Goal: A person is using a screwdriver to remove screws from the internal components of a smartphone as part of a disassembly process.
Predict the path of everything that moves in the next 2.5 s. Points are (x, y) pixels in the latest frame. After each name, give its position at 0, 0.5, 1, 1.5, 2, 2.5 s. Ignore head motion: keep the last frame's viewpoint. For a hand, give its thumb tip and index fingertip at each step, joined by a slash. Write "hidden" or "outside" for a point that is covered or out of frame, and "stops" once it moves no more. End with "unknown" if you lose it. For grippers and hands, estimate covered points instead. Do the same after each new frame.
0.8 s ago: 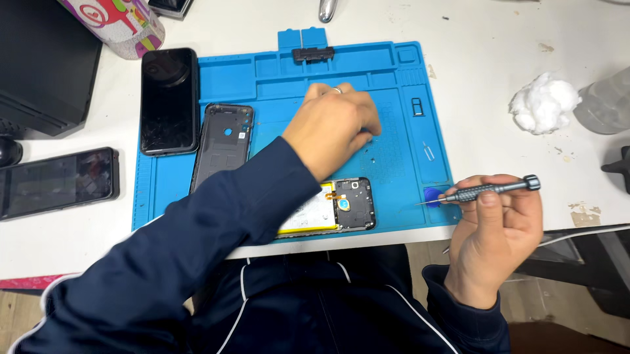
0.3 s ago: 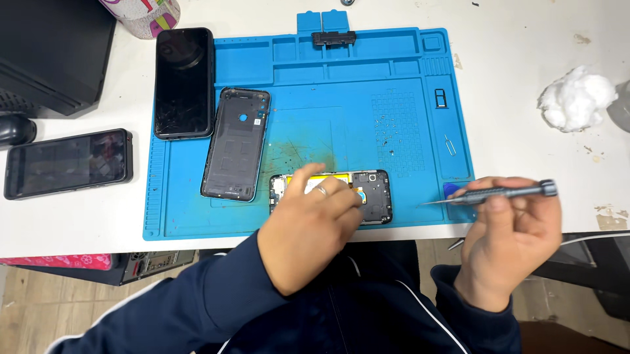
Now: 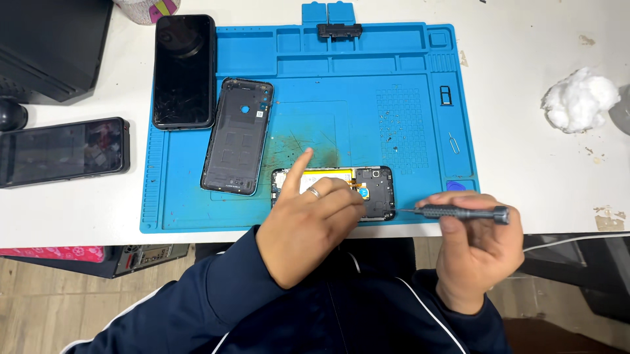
gray metal precision screwdriver: (456, 212) (452, 219) (424, 211) (436, 199) (450, 206) (453, 206)
left hand: (357, 206)/(363, 211) (356, 219)/(358, 174) (353, 220)/(353, 175) (351, 218)/(349, 175) (355, 222)/(355, 172) (348, 229)/(359, 195)
right hand: (449, 214)/(463, 208) (445, 218)/(460, 213) (418, 213)/(407, 201) (430, 211)/(439, 179) (449, 208)/(447, 199) (454, 208)/(449, 199)

